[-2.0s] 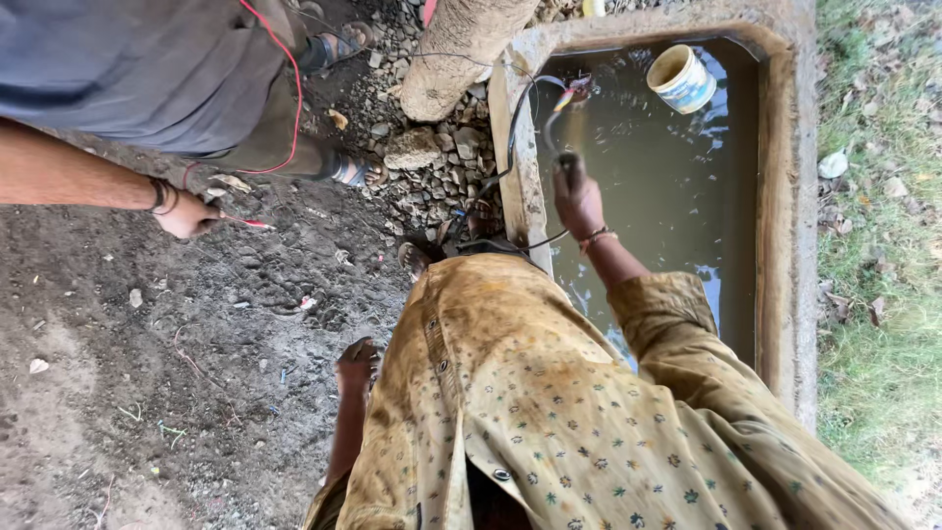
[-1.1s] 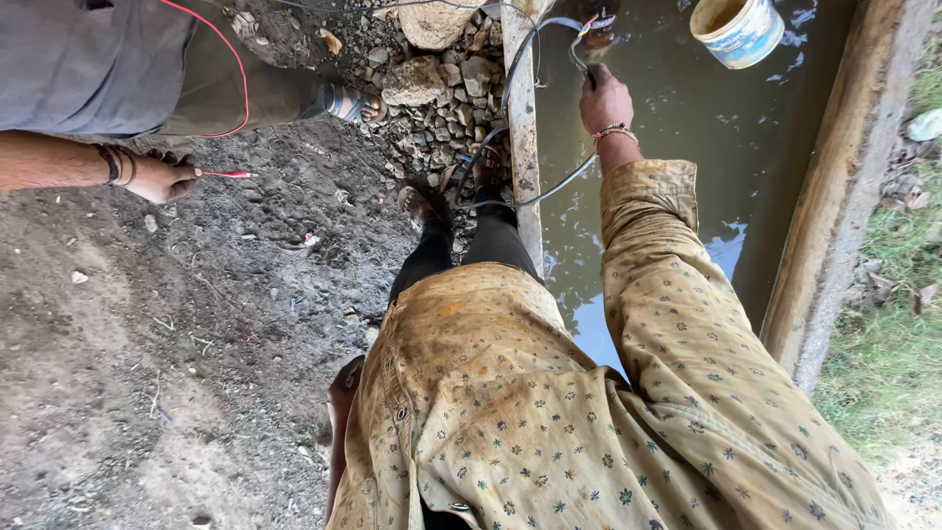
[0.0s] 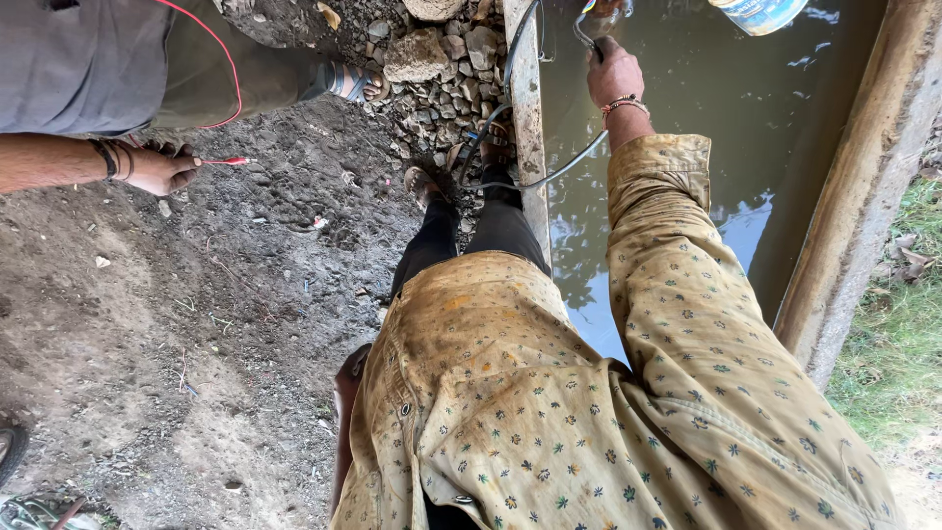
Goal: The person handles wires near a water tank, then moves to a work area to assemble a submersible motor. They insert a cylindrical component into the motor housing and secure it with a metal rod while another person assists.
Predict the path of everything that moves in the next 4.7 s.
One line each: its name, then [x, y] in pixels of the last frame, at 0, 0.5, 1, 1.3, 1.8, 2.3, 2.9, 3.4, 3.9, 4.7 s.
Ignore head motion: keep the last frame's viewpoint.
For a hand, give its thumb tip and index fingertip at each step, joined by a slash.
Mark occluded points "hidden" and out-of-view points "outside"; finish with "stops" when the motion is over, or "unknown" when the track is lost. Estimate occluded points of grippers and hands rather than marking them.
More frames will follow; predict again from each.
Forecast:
black cable with coloured wire ends: [599, 56] [607, 59] [508, 131] [431, 168] [401, 211] [409, 229] [410, 229] [415, 230] stops
left hand: [379, 354]/[369, 336] [380, 350]/[370, 331] [375, 323]/[372, 312] [354, 319]/[352, 310] stops
right hand: [584, 37]/[590, 31] [588, 35]/[593, 27] [486, 120]/[494, 108] [417, 176]/[417, 168] [385, 226]/[380, 212] [394, 237]/[385, 225] [394, 241]/[387, 227] [398, 240]/[392, 227] stops

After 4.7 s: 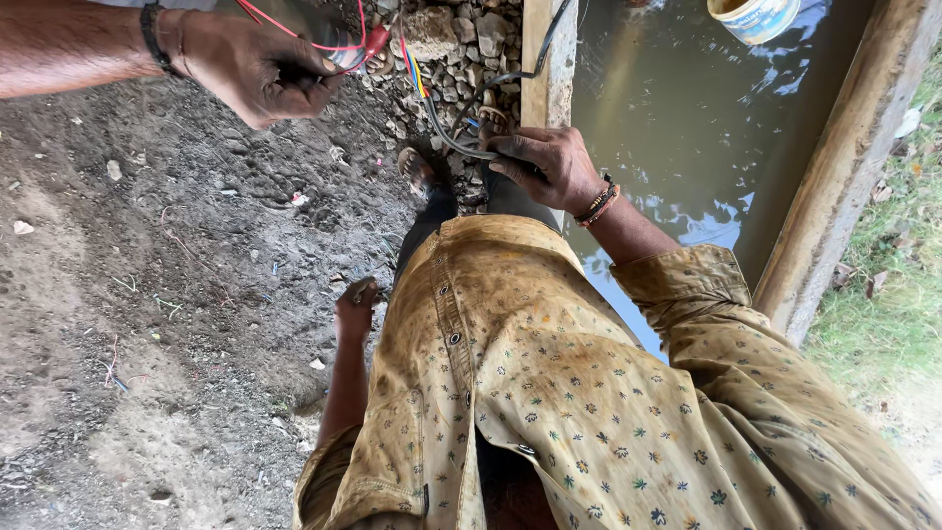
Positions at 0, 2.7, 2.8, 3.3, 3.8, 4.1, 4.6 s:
black cable with coloured wire ends: [508, 160] [680, 65] [636, 106] [358, 248] [459, 133] stops
left hand: [378, 278]/[376, 271] [437, 218]/[438, 219] [433, 222]/[435, 220] [357, 253]/[361, 249] [356, 274]/[357, 267] [359, 254]/[359, 248] [361, 212]/[356, 199]
right hand: [495, 166]/[491, 145] outside [656, 40]/[649, 49] [357, 269]/[356, 246] [493, 146]/[500, 139] [564, 206]/[571, 210] [564, 130]/[562, 127]

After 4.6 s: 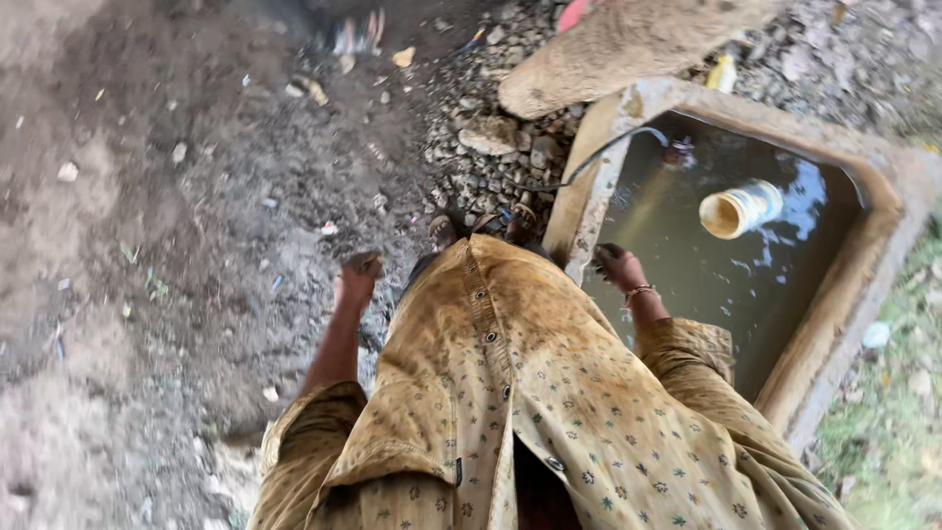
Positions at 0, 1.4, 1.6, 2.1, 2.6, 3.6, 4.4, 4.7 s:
left hand: [389, 246]/[387, 236] outside outside outside outside outside outside unknown
right hand: [582, 235]/[580, 234] outside outside outside outside outside outside outside

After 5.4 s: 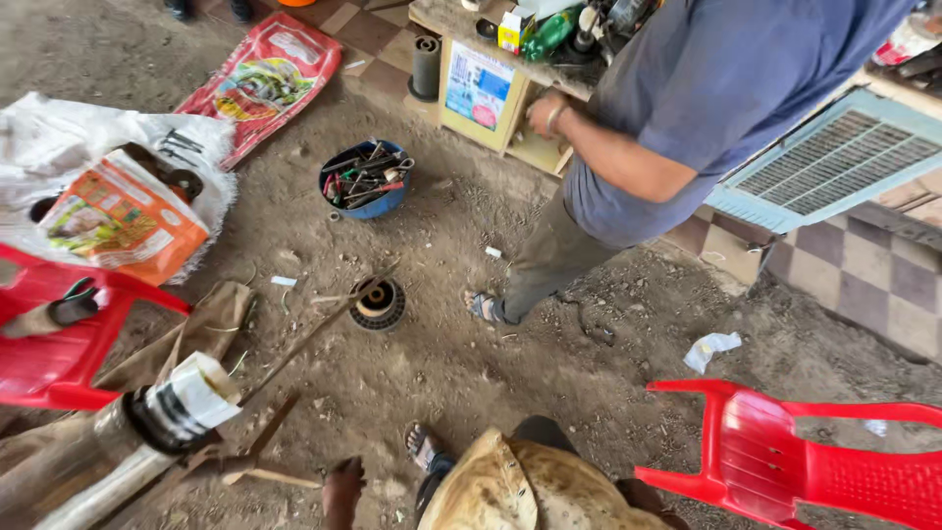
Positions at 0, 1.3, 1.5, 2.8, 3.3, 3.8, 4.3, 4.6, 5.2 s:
bunch of dark metal strips with threaded ends: hidden hidden hidden hidden hidden hidden [469, 286] [436, 349] [370, 456]
left hand: [364, 440]/[368, 446] [394, 394]/[383, 390] [322, 361]/[313, 348] [430, 413]/[426, 423] [478, 371]/[471, 381] [492, 363]/[480, 372] [442, 273]/[437, 274] [402, 353]/[408, 331] [331, 449]/[357, 433]
right hand: [591, 474]/[588, 474] [562, 402]/[564, 408] [550, 399]/[554, 409] [605, 130]/[609, 133] [597, 96]/[592, 84] [581, 82]/[581, 76] [460, 275]/[444, 280] [411, 319]/[404, 313] [361, 403]/[337, 415]

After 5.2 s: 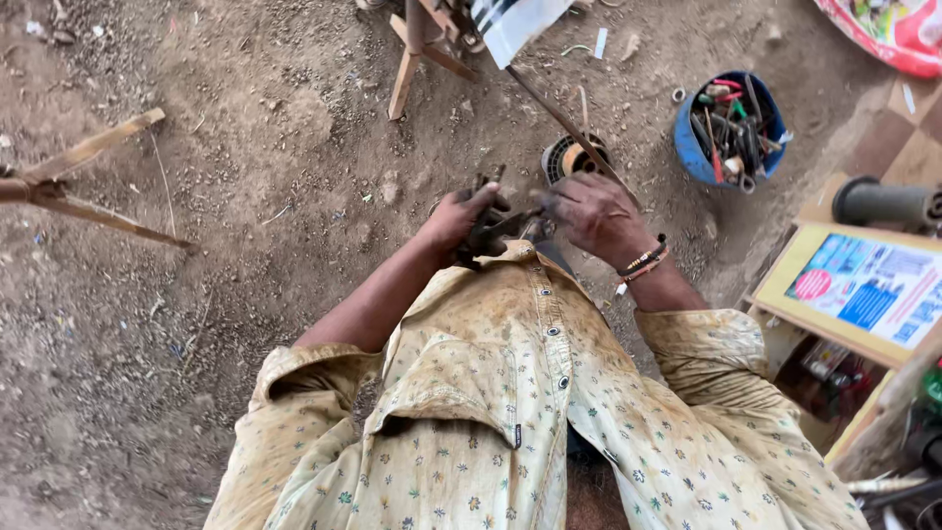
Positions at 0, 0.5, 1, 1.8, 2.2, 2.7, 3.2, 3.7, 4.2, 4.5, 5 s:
bunch of dark metal strips with threaded ends: [483, 224] [418, 207] [422, 253] [420, 185] [468, 158] [436, 175] [397, 206] [391, 230] [403, 225] [406, 217] [452, 184]
flat metal strip with threaded end: [518, 219] [593, 24] outside outside outside stops
flat metal strip with threaded end: hidden hidden hidden hidden hidden [485, 151] [483, 29] [487, 22] [492, 22] [488, 17] [502, 32]
left hand: [492, 184]/[503, 206] [391, 175]/[412, 180] [384, 232]/[407, 229] [401, 154]/[417, 148] [468, 117]/[486, 116] [414, 128]/[438, 136] [363, 176]/[386, 170] [362, 204]/[384, 196] [376, 196]/[396, 189] [378, 190]/[400, 180] [441, 143]/[460, 139]
right hand: [542, 216]/[531, 190] [592, 46]/[581, 49] outside [536, 9]/outside [519, 81]/[517, 67] [527, 144]/[519, 143] [499, 59]/[503, 61] [509, 54]/[510, 62] [512, 52]/[515, 58] [521, 36]/[516, 35] [520, 99]/[514, 78]

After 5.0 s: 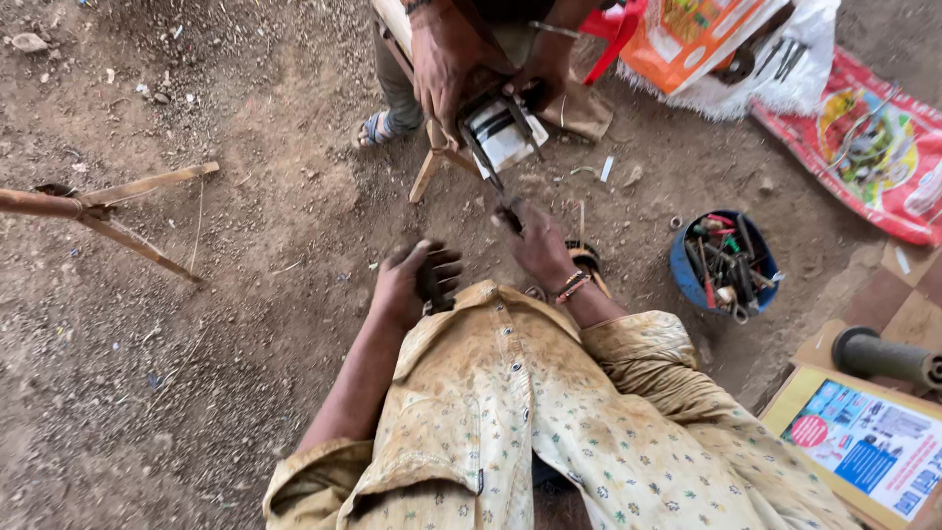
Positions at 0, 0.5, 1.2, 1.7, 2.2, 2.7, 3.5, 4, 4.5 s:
bunch of dark metal strips with threaded ends: [428, 280] [502, 294] [492, 258] [481, 295] [438, 300] [379, 295] [398, 294] [397, 297] [387, 295]
flat metal strip with threaded end: hidden [531, 272] [698, 289] [732, 123] [589, 170] [513, 151] [508, 162] [514, 153] [504, 153]
left hand: [424, 244]/[443, 243] [522, 260]/[533, 261] [492, 228]/[505, 223] [480, 257]/[490, 250] [439, 274]/[447, 271] [387, 275]/[394, 277] [403, 271]/[411, 272] [403, 277]/[412, 277] [396, 273]/[404, 275]
right hand: [500, 219]/[498, 202] [546, 275]/[546, 253] [724, 280]/[702, 279] [750, 161]/[718, 166] [586, 203]/[581, 201] [531, 179]/[517, 177] [512, 180]/[515, 160] [521, 175]/[513, 154] [515, 178]/[507, 154]

